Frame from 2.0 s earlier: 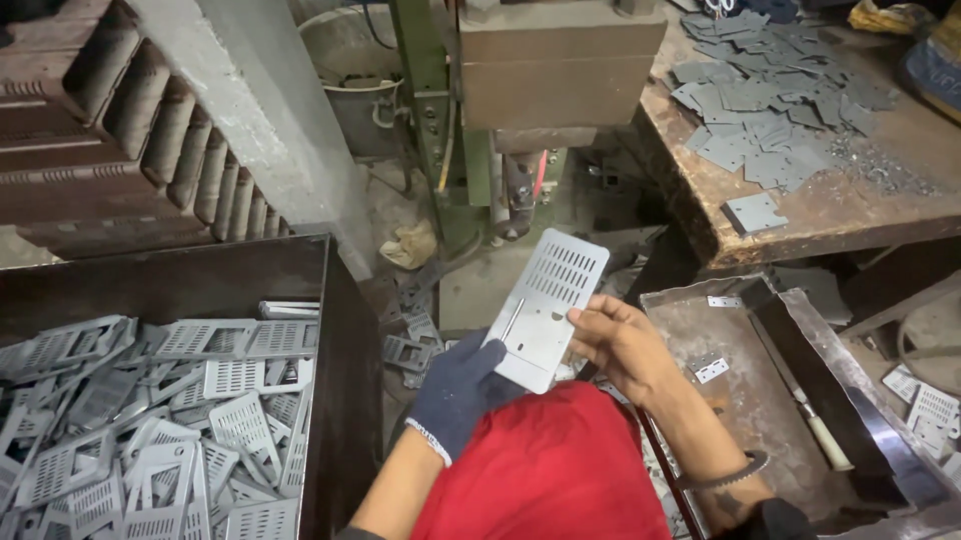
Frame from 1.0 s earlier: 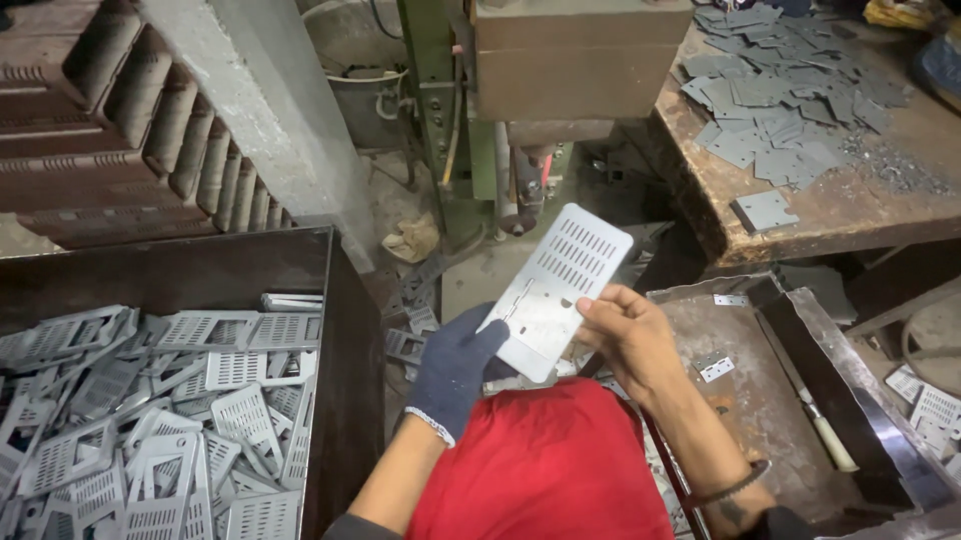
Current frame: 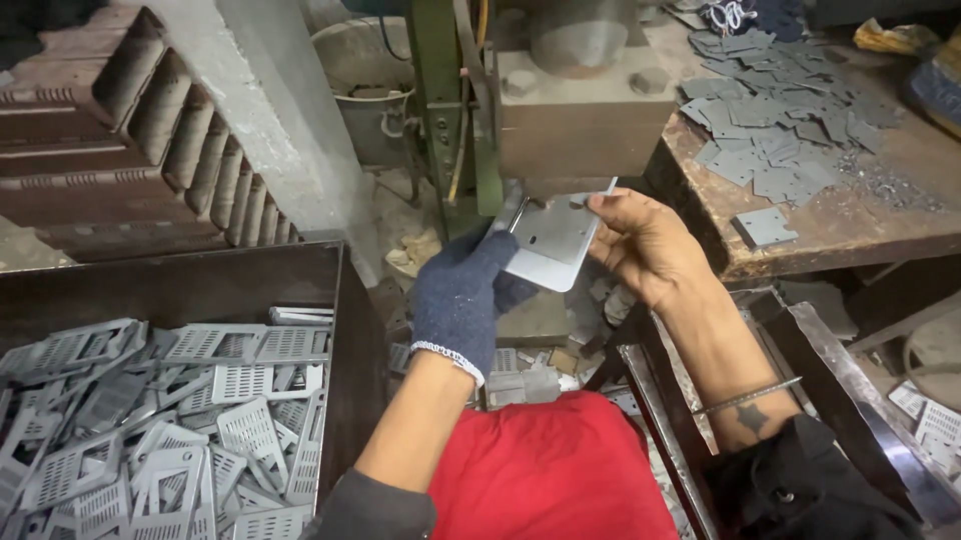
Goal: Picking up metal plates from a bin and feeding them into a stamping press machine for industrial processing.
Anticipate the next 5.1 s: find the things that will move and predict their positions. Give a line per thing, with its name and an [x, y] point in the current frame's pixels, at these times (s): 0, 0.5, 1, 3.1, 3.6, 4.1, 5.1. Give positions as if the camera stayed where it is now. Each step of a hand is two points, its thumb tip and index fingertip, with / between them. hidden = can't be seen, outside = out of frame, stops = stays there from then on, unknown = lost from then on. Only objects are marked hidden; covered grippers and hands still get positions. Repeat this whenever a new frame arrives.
slotted metal plate with window: hidden hidden hidden hidden hidden [207, 317] [471, 314]
left hand: [501, 237]/[509, 228] [510, 229]/[511, 211] [516, 225]/[518, 208] [291, 426]/[278, 427] [306, 427]/[288, 423] [212, 340]/[201, 323] [477, 355]/[484, 333]
right hand: [599, 202]/[594, 196] [607, 193]/[600, 186] [618, 194]/[614, 185] unknown

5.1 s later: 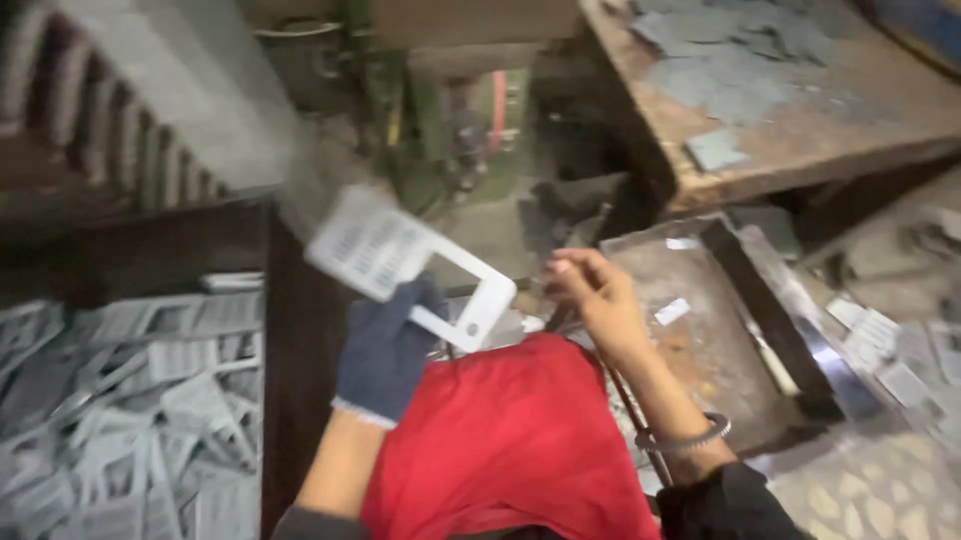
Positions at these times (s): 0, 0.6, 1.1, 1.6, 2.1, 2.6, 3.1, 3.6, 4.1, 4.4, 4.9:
slotted metal plate with window: [410, 267] [445, 302] [456, 294] [450, 291] [454, 287] [449, 265] [442, 251] [442, 244] [441, 236] [437, 227] [448, 108]
small metal hinge: [671, 310] [690, 306] [510, 298] [478, 308] [476, 316] [472, 289] [469, 278] [471, 269] [470, 262] [469, 251] [474, 135]
left hand: [419, 309]/[425, 286] [442, 331]/[449, 308] [458, 331]/[460, 302] [452, 331]/[451, 301] [453, 325]/[459, 303] [436, 295]/[437, 266] [428, 281]/[435, 261] [426, 280]/[435, 268] [419, 271]/[432, 262] [417, 263]/[429, 254] [418, 135]/[430, 137]
right hand: [565, 272]/[557, 261] [662, 310]/[690, 295] [524, 298]/[516, 277] [502, 320]/[509, 316] [499, 329]/[506, 335] [520, 311]/[512, 298] [524, 293]/[509, 279] [533, 281]/[517, 271] [533, 276]/[517, 265] [536, 268]/[520, 254] [551, 156]/[543, 154]

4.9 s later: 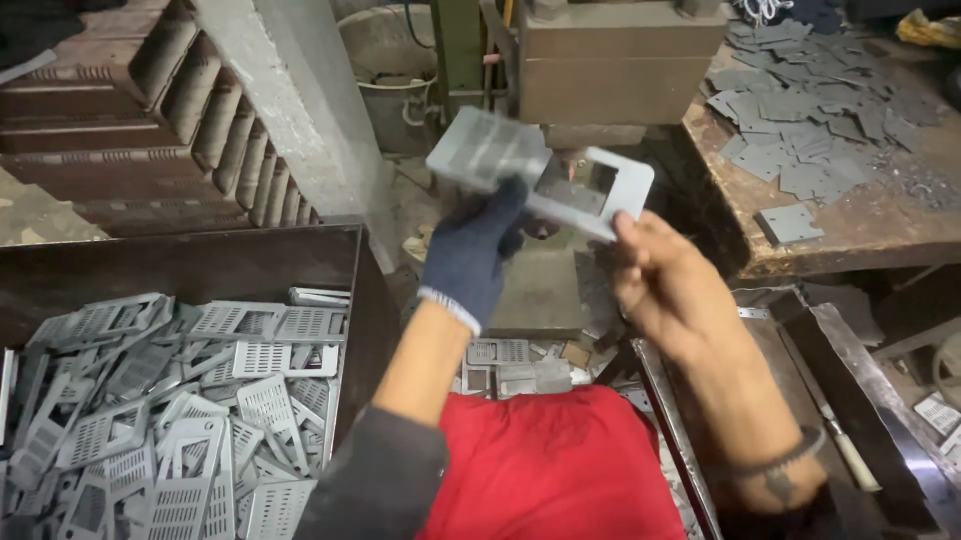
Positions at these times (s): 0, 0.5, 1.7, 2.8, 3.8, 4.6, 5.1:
slotted metal plate with window: [541, 172] [550, 164] [576, 181] [571, 192] hidden [582, 290] [594, 285]
small metal hinge: [571, 199] [586, 177] [595, 194] hidden hidden hidden hidden
small square metal cover: [788, 222] [788, 222] [788, 222] [788, 222] [784, 222] [578, 319] [582, 316]
left hand: [511, 193]/[519, 195] [527, 167]/[526, 164] [516, 168]/[516, 166] [508, 183]/[489, 137] unknown
right hand: [631, 222]/[622, 220] [631, 194]/[629, 195] [652, 212]/[649, 212] [658, 243]/[665, 253] [760, 243]/[812, 221] [621, 305]/[620, 289] [622, 300]/[623, 294]

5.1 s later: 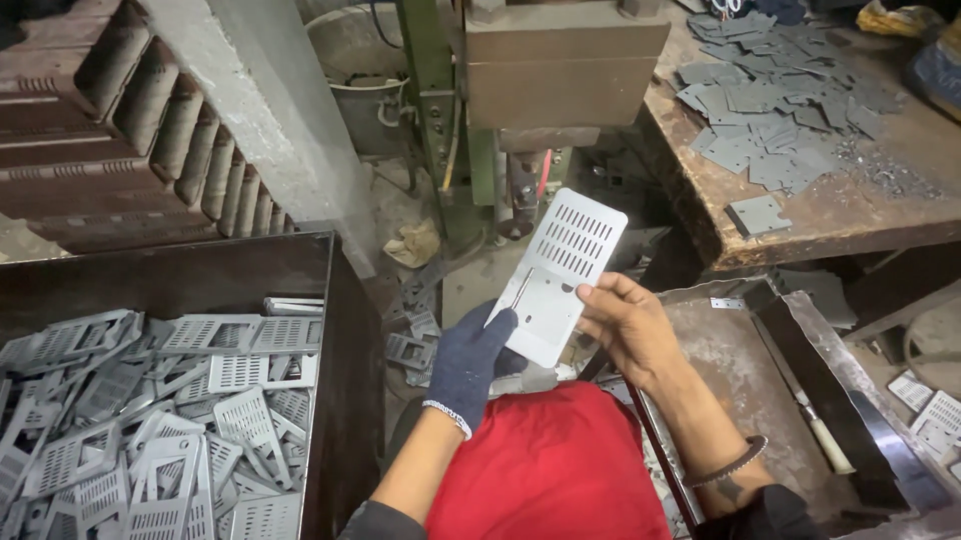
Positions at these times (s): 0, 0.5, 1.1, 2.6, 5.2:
slotted metal plate with window: [559, 276] [555, 275] [594, 231] [540, 199] hidden
small square metal cover: [547, 307] [543, 307] [577, 269] [544, 195] hidden
left hand: [508, 315]/[519, 307] [505, 317]/[513, 301] [530, 275]/[539, 259] [496, 201]/[504, 199] [277, 430]/[267, 432]
right hand: [587, 289]/[588, 283] [585, 292]/[585, 284] [632, 249]/[631, 234] [592, 169]/[589, 160] unknown

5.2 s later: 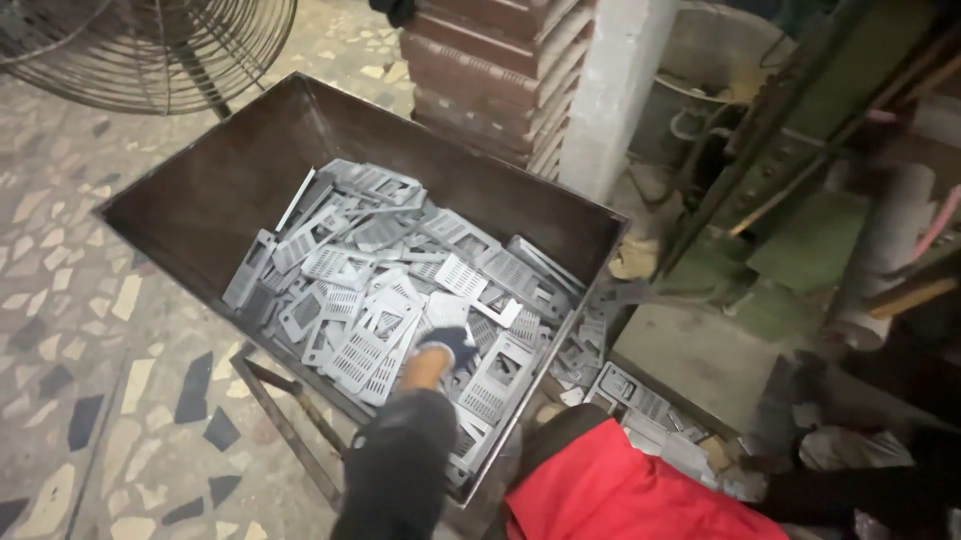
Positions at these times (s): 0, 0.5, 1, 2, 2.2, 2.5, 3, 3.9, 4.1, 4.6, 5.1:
slotted metal plate with window: hidden hidden [513, 236] [762, 333] [768, 383] [719, 408] [632, 390] [793, 428] [794, 419] [799, 412] [798, 394]
small metal hinge: hidden hidden hidden outside outside outside outside outside outside [881, 476] [878, 460]
left hand: [475, 348]/[464, 342] [490, 363]/[483, 349] [505, 252]/[521, 245] [742, 384]/[759, 372] [757, 412]/[769, 394] [713, 430]/[716, 409] [621, 411]/[629, 386] [777, 457]/[785, 439] [779, 453]/[789, 427] [777, 452]/[786, 429] [779, 427]/[789, 399]

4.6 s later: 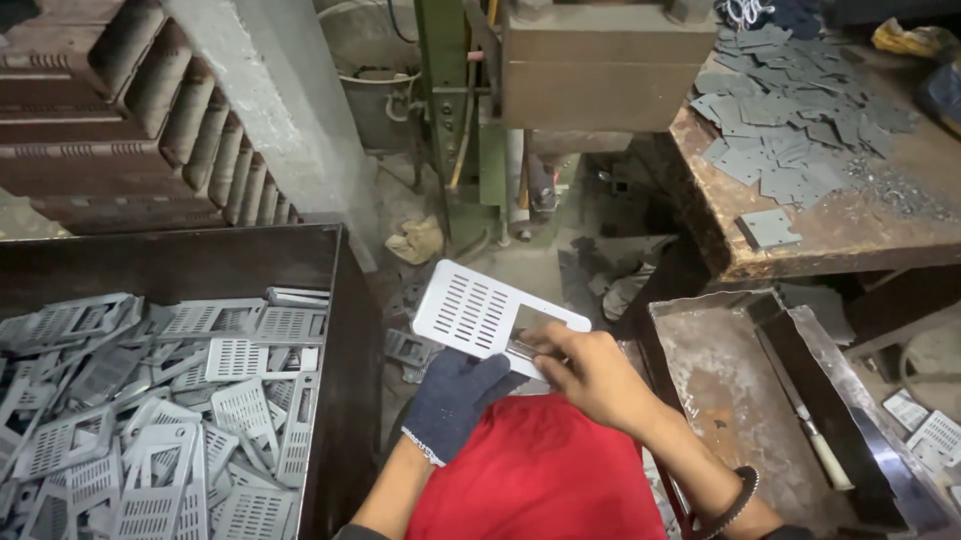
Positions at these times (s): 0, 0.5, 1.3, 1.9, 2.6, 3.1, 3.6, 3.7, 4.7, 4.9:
slotted metal plate with window: [499, 320] [483, 310] [478, 299] [488, 262] [513, 165] [514, 169] [536, 163] [536, 166] [479, 166] [481, 165]
small metal hinge: [522, 348] [516, 338] [514, 325] [531, 291] [553, 176] hidden hidden hidden hidden hidden
left hand: [497, 361]/[500, 337] [482, 344]/[483, 317] [480, 342]/[479, 320] [498, 315]/[497, 320] [513, 187]/[509, 189] [471, 190]/[473, 180] [480, 179]/[480, 180] [479, 181]/[478, 185] [419, 184]/[425, 178] [432, 177]/[443, 171]
right hand: [542, 358]/[530, 337] [571, 333]/[586, 305] [568, 331]/[558, 326] [602, 297]/[590, 287] [611, 181]/[609, 180] [618, 182]/[613, 185] [636, 183]/[636, 185] [637, 184]/[634, 183] [589, 186]/[584, 192] [620, 234]/[616, 239]

